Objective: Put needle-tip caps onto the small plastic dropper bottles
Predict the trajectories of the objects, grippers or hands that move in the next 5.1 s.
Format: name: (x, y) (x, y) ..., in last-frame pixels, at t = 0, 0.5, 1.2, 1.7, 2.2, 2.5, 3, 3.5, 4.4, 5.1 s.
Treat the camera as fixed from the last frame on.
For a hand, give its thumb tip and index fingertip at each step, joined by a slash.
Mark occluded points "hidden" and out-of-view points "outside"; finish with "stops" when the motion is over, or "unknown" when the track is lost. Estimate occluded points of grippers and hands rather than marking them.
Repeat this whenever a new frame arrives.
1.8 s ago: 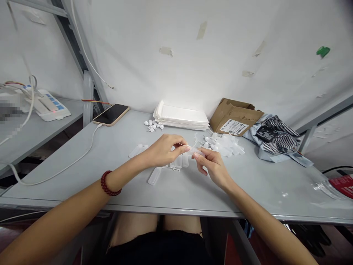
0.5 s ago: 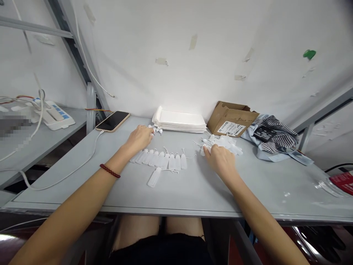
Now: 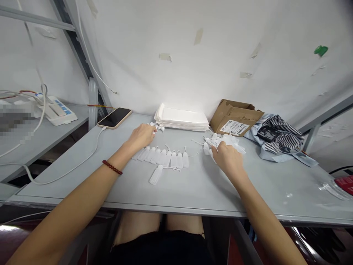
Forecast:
small translucent dropper bottle: (156, 175) (156, 175) (155, 177) (155, 177) (155, 179) (153, 184) (154, 186) (153, 187) (176, 149) (189, 139)
white needle-tip cap: hidden hidden hidden hidden hidden hidden hidden hidden (162, 131) (181, 140)
right hand: (214, 146)/(219, 151) (165, 186)/(157, 184) (147, 188)/(157, 173) (149, 185)/(158, 174) (149, 186)/(156, 175) (148, 193)/(152, 179) (150, 199)/(148, 179) (150, 198)/(148, 181) (178, 153)/(174, 147) (192, 132)/(188, 136)

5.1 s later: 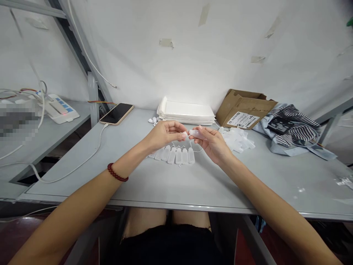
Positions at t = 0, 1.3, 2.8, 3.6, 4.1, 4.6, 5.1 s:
small translucent dropper bottle: (195, 133) (191, 132) (191, 137) (191, 140) (192, 139) (196, 140) (195, 138)
left hand: (187, 137)/(188, 132) (185, 129)/(185, 125) (190, 136)/(188, 139) (188, 131)/(179, 145) (190, 135)/(183, 145) (192, 140)/(192, 141) (193, 137)/(187, 149)
right hand: (198, 125)/(194, 131) (194, 133)/(187, 127) (193, 136)/(195, 136) (187, 142)/(188, 141) (188, 142)/(191, 138) (194, 132)/(201, 142) (196, 134)/(197, 141)

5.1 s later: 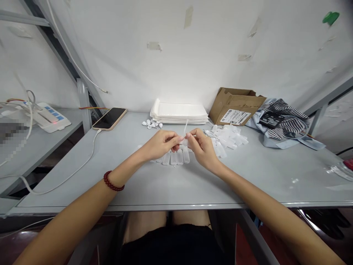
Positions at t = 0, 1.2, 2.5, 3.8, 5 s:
small translucent dropper bottle: (187, 138) (222, 131) hidden hidden hidden
small translucent dropper bottle: (186, 156) (186, 156) (186, 144) (184, 139) (184, 134)
white needle-tip cap: hidden (162, 126) (164, 134) (176, 134) (175, 134)
left hand: (185, 138)/(180, 149) (163, 131)/(166, 132) (162, 135)/(168, 136) (178, 135)/(179, 136) (179, 137)/(179, 135)
right hand: (187, 134)/(189, 141) (220, 127)/(221, 125) (186, 153)/(183, 137) (191, 142)/(179, 134) (191, 130)/(188, 143)

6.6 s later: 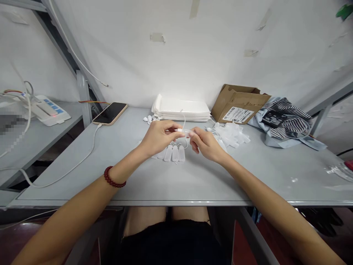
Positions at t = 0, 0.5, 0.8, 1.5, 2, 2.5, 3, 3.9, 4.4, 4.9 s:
small translucent dropper bottle: (188, 133) (187, 131) (187, 135) (186, 136) (191, 129) (218, 125) hidden hidden hidden hidden
small translucent dropper bottle: (181, 154) (181, 154) (181, 154) (181, 154) (181, 154) (181, 154) (181, 154) (184, 148) (186, 141) (184, 138)
white needle-tip cap: (180, 131) (181, 128) (182, 133) (182, 132) (185, 126) (215, 121) hidden hidden hidden hidden
white needle-tip cap: hidden hidden hidden hidden hidden hidden (150, 124) (164, 125) (179, 133) (178, 131)
left hand: (186, 134)/(184, 134) (186, 125)/(178, 139) (187, 129)/(178, 141) (185, 131)/(178, 142) (181, 130)/(180, 130) (151, 122)/(150, 118) (153, 124)/(151, 121) (166, 126)/(166, 125) (181, 129)/(181, 131) (180, 128)/(180, 132)
right hand: (191, 132)/(190, 141) (188, 134)/(194, 138) (189, 132)/(195, 144) (188, 132)/(196, 145) (197, 121)/(203, 140) (219, 116)/(222, 126) (187, 139)/(188, 133) (181, 159)/(179, 141) (182, 153)/(180, 131) (184, 146)/(179, 132)

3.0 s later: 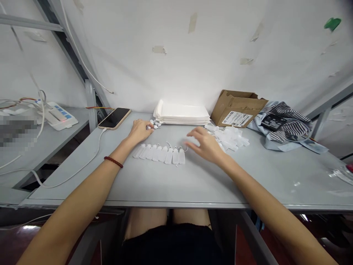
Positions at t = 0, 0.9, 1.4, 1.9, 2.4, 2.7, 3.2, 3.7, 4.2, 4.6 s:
small translucent dropper bottle: (182, 157) (184, 151) (185, 144) (183, 141) (185, 135) (188, 135) (186, 134) (185, 135) (190, 139) (187, 137)
white needle-tip cap: (152, 128) (165, 129) (178, 136) (178, 135) (176, 134) (180, 132) (178, 132) (178, 131) (182, 135) (180, 134)
left hand: (154, 128)/(153, 125) (167, 130)/(167, 129) (180, 132)/(181, 135) (180, 131)/(179, 135) (177, 132)/(175, 130) (180, 132)/(179, 128) (181, 132)/(179, 130) (180, 132)/(178, 130) (183, 136)/(181, 129) (182, 134)/(180, 130)
right hand: (187, 142)/(188, 137) (180, 162)/(178, 144) (181, 155)/(179, 135) (183, 149)/(179, 135) (189, 138)/(186, 140) (194, 128)/(192, 145) (193, 128)/(189, 145) (187, 135)/(185, 140) (188, 134)/(194, 144) (188, 136)/(187, 141)

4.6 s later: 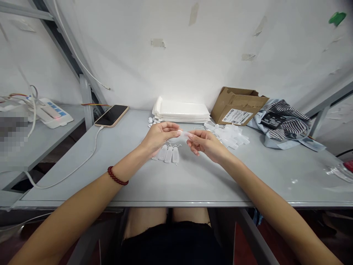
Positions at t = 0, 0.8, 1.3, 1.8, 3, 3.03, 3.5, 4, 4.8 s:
small translucent dropper bottle: (187, 135) (186, 133) (187, 132) (184, 137) (186, 136) (186, 136) (185, 138) (204, 129) (213, 132)
white needle-tip cap: (180, 132) (179, 131) (178, 129) (179, 133) (182, 132) (182, 132) (181, 136) (200, 123) (208, 128)
left hand: (183, 133)/(180, 128) (181, 131)/(178, 126) (181, 130)/(178, 123) (181, 132)/(177, 128) (183, 129)/(176, 140) (183, 129)/(177, 140) (185, 134)/(179, 141) (163, 120)/(162, 127) (153, 127)/(152, 123)
right hand: (188, 134)/(187, 139) (187, 136)/(187, 138) (186, 135)/(186, 137) (188, 133)/(189, 146) (189, 132)/(194, 146) (189, 132)/(193, 146) (184, 139)/(183, 145) (202, 125)/(203, 129) (212, 130)/(215, 133)

